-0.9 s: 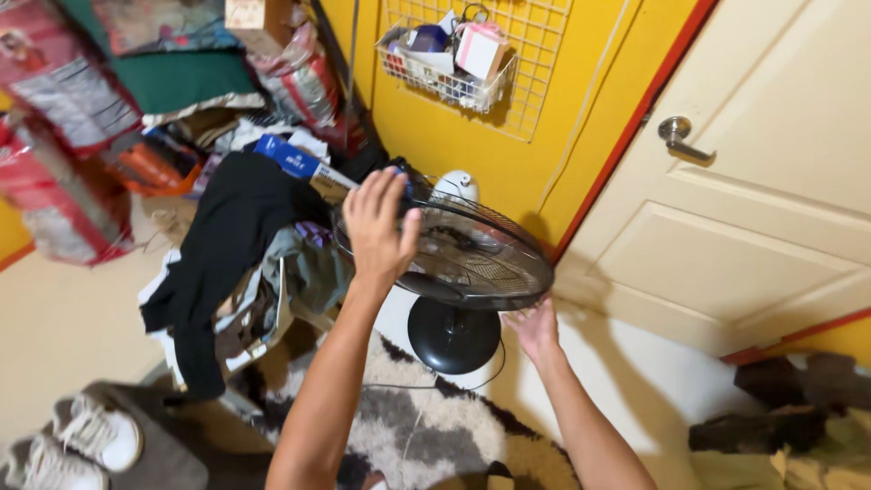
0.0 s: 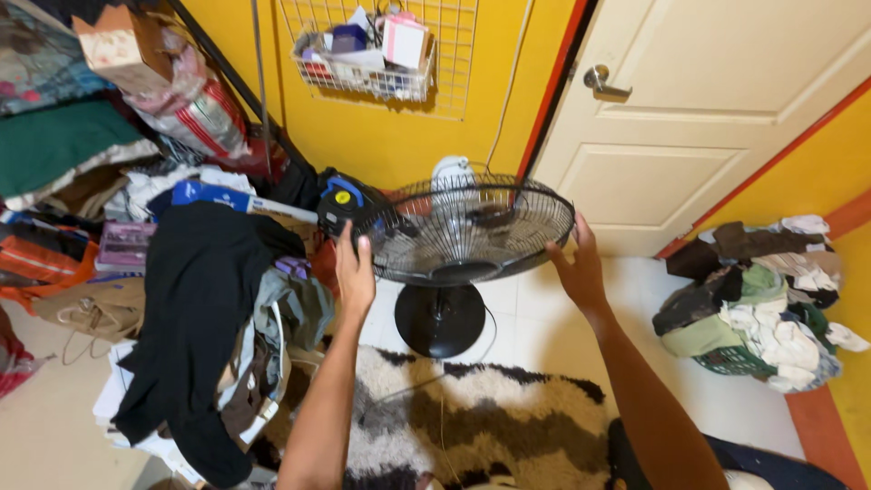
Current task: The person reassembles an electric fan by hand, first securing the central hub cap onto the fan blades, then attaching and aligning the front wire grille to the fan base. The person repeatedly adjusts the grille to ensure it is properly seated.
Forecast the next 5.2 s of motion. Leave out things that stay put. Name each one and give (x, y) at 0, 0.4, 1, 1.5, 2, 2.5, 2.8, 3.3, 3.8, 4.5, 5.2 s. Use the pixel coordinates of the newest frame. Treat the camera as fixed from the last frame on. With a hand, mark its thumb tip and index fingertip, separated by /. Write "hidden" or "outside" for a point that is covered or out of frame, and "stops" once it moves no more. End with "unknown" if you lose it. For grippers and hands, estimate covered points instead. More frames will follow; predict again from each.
black pedestal fan with wire grille: (460, 242) (456, 243) (464, 227) (461, 214) (462, 223) (460, 238) (462, 240) (462, 241) (456, 238) (455, 212) (457, 209)
left hand: (362, 239)/(348, 222) (369, 239)/(344, 219) (387, 227)/(358, 205) (385, 199)/(355, 188) (387, 216)/(346, 189) (392, 245)/(341, 211) (396, 251)/(347, 215) (398, 251)/(349, 216) (390, 257)/(347, 219) (387, 213)/(343, 202) (383, 206)/(348, 198)
right hand: (548, 243)/(578, 212) (544, 243)/(575, 211) (543, 221)/(564, 191) (543, 191)/(559, 174) (541, 210)/(569, 176) (536, 231)/(573, 192) (537, 239)/(574, 198) (538, 244)/(578, 202) (539, 253)/(564, 211) (540, 213)/(554, 192) (541, 205)/(550, 183)

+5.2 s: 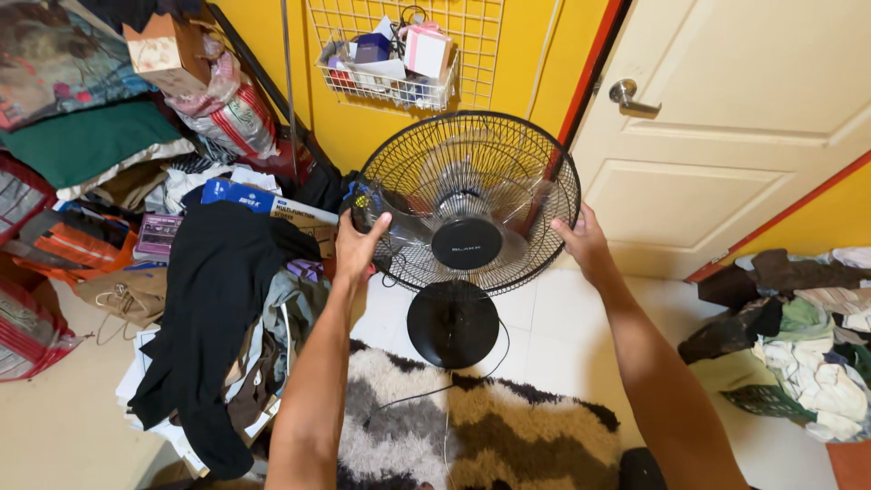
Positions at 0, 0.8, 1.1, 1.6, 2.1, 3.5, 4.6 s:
black pedestal fan with wire grille: (464, 222) (466, 247) (465, 244) (466, 249) (465, 248) (468, 258) (468, 258)
left hand: (386, 216)/(354, 206) (387, 255)/(352, 225) (384, 259)/(347, 232) (391, 252)/(349, 210) (389, 251)/(345, 214) (435, 318)/(408, 281) (434, 327)/(410, 290)
right hand: (555, 222)/(567, 198) (555, 256)/(575, 224) (553, 258)/(587, 224) (557, 256)/(585, 215) (556, 254)/(590, 219) (520, 323)/(551, 276) (528, 329)/(557, 280)

